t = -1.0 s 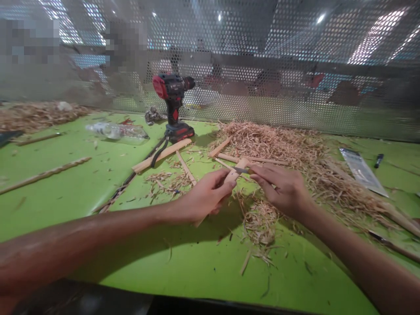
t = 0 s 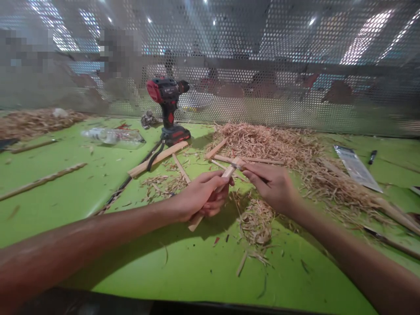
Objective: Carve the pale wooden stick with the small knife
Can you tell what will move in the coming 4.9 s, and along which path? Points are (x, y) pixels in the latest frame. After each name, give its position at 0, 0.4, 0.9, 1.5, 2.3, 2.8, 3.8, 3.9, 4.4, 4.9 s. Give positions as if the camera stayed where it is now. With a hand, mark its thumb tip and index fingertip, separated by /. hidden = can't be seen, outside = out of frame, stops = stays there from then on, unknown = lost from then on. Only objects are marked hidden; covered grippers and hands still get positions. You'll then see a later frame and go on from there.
flat pale wooden stick: (217, 192) (218, 193) (236, 215) (216, 195) (218, 193) (217, 195) (218, 192) (217, 192) (222, 206) (217, 193)
small carving knife: (245, 169) (246, 171) (282, 158) (245, 172) (241, 174) (246, 171) (248, 169) (248, 169) (294, 153) (246, 171)
left hand: (230, 179)/(228, 187) (232, 181)/(229, 190) (240, 205)/(241, 212) (231, 180)/(227, 190) (233, 180)/(225, 191) (231, 181)/(227, 192) (232, 180)/(228, 189) (231, 180)/(227, 188) (234, 191)/(234, 199) (232, 180)/(228, 191)
right hand: (245, 173)/(234, 167) (247, 174)/(237, 168) (269, 158)/(262, 158) (246, 175)/(234, 169) (245, 178)/(233, 174) (247, 176)/(237, 168) (249, 171)/(240, 169) (250, 171)/(241, 168) (280, 152)/(273, 153) (249, 174)/(238, 167)

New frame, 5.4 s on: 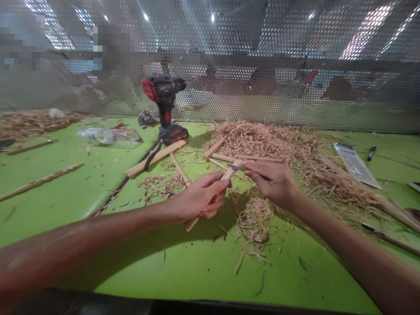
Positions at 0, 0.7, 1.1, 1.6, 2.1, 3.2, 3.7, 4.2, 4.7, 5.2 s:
flat pale wooden stick: (215, 192) (215, 192) (218, 191) (222, 177) (238, 171) (234, 151) (235, 149) (233, 151) (231, 151) (241, 141)
small carving knife: (244, 169) (245, 166) (285, 148) (258, 156) (256, 159) (252, 162) (239, 174) (240, 173) (239, 169) (245, 170)
left hand: (231, 181)/(225, 190) (232, 181)/(225, 188) (231, 184)/(231, 192) (225, 166)/(227, 163) (233, 173)/(242, 164) (233, 181)/(235, 181) (230, 173)/(233, 182) (231, 176)/(235, 181) (227, 174)/(230, 173) (232, 173)/(235, 175)
right hand: (247, 172)/(236, 167) (247, 171)/(239, 167) (277, 149)/(271, 148) (257, 156)/(247, 162) (247, 164)/(239, 172) (249, 167)/(239, 159) (242, 178)/(231, 171) (242, 176)/(233, 171) (242, 175)/(233, 170) (244, 175)/(239, 172)

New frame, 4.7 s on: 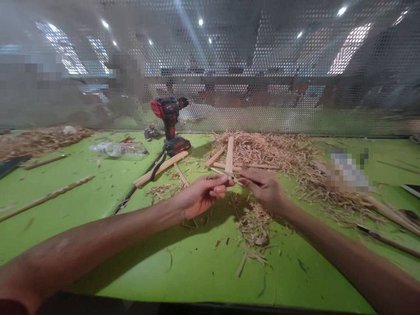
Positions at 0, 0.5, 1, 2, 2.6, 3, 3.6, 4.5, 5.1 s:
flat pale wooden stick: (229, 160) (237, 151) (241, 158) (235, 160) (237, 159) stops
small carving knife: (238, 176) (242, 176) (299, 147) (239, 182) (289, 151) (240, 181) (239, 182) (311, 142) (238, 182)
left hand: (227, 181)/(229, 180) (231, 180)/(233, 182) (232, 191)/(235, 192) (229, 188)/(233, 187) (228, 189)/(232, 190) (230, 183)/(232, 186) (230, 188)/(233, 188) (229, 194)/(234, 198) (231, 183)/(232, 188)
right hand: (240, 181)/(232, 177) (241, 181)/(237, 178) (279, 148)/(269, 151) (242, 183)/(234, 180) (275, 151)/(271, 151) (240, 185)/(229, 183) (241, 184)/(232, 183) (296, 141)/(290, 141) (240, 183)/(230, 180)

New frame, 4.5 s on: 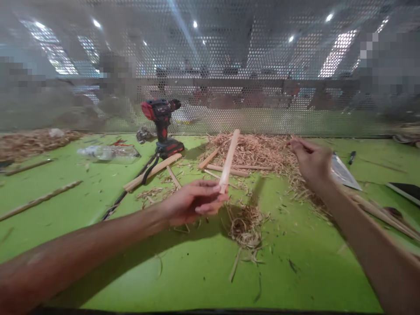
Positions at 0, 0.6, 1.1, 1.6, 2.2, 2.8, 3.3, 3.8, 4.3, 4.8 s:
flat pale wooden stick: (229, 162) (227, 160) (224, 162) (252, 157) (221, 160) (222, 163) (225, 165) (230, 165) (229, 162) (233, 165)
small carving knife: (301, 144) (230, 185) (230, 189) (229, 187) (229, 184) (231, 188) (232, 185) (260, 164) (234, 184) (283, 149)
left hand: (221, 197)/(225, 202) (222, 186)/(223, 192) (226, 194)/(225, 204) (232, 221)/(233, 230) (221, 186)/(222, 194) (223, 194)/(226, 200) (221, 198)/(226, 202) (221, 188)/(225, 198) (221, 190)/(222, 197) (220, 188)/(221, 197)
right hand: (286, 143)/(281, 143) (232, 186)/(222, 183) (233, 190)/(222, 187) unknown

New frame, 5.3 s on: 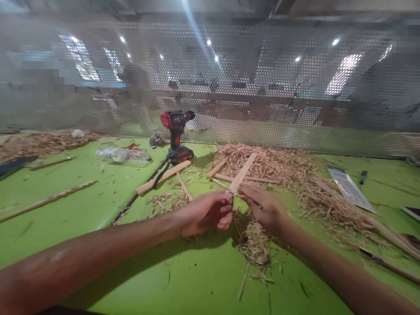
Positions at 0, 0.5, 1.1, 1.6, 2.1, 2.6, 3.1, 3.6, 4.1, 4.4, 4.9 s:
flat pale wooden stick: (243, 174) (248, 180) (243, 173) (244, 174) (257, 183) (242, 173) (237, 173) (239, 172) (235, 176) (236, 173) (244, 171)
small carving knife: (240, 195) (284, 167) (236, 198) (238, 197) (293, 165) (238, 196) (237, 195) (240, 195) (256, 183) (286, 168) (238, 196)
left hand: (232, 195)/(228, 204) (232, 202)/(227, 211) (231, 198)/(227, 206) (231, 197)/(230, 206) (232, 204)/(231, 215) (229, 195)/(231, 202) (230, 196)/(230, 205) (230, 197)/(230, 203) (232, 204)/(234, 209) (230, 195)/(228, 203) (232, 197)/(230, 205)
right hand: (243, 196)/(234, 190) (278, 169)/(274, 166) (239, 202)/(229, 196) (244, 198)/(232, 193) (282, 167)/(277, 165) (239, 200)/(229, 194) (240, 200)/(230, 194) (243, 195)/(234, 191) (257, 183)/(247, 180) (279, 166)/(271, 163) (237, 199)/(234, 202)

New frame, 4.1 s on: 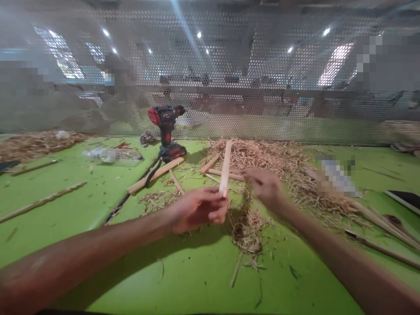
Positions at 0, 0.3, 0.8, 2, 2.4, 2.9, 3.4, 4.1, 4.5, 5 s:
flat pale wooden stick: (226, 169) (228, 166) (235, 164) (237, 169) (237, 173) (248, 202) (233, 180) (220, 187) (221, 187) (218, 195)
small carving knife: (248, 176) (277, 159) (231, 189) (295, 150) (253, 162) (233, 175) (250, 172) (244, 174) (227, 189) (274, 157)
left hand: (224, 197)/(226, 201) (222, 188)/(220, 196) (224, 191)/(222, 198) (221, 192)/(221, 199) (222, 195)/(219, 202) (229, 189)/(230, 193) (210, 170)/(207, 175) (232, 202)/(220, 202) (231, 192)/(221, 202) (233, 199)/(213, 212)
right hand: (249, 175)/(240, 173) (269, 158)/(263, 155) (229, 192)/(227, 196) (291, 147)/(289, 158) (249, 167)/(249, 173) (233, 182)/(233, 197) (250, 174)/(243, 181) (242, 178)/(236, 178) (231, 193)/(223, 186) (265, 159)/(257, 159)

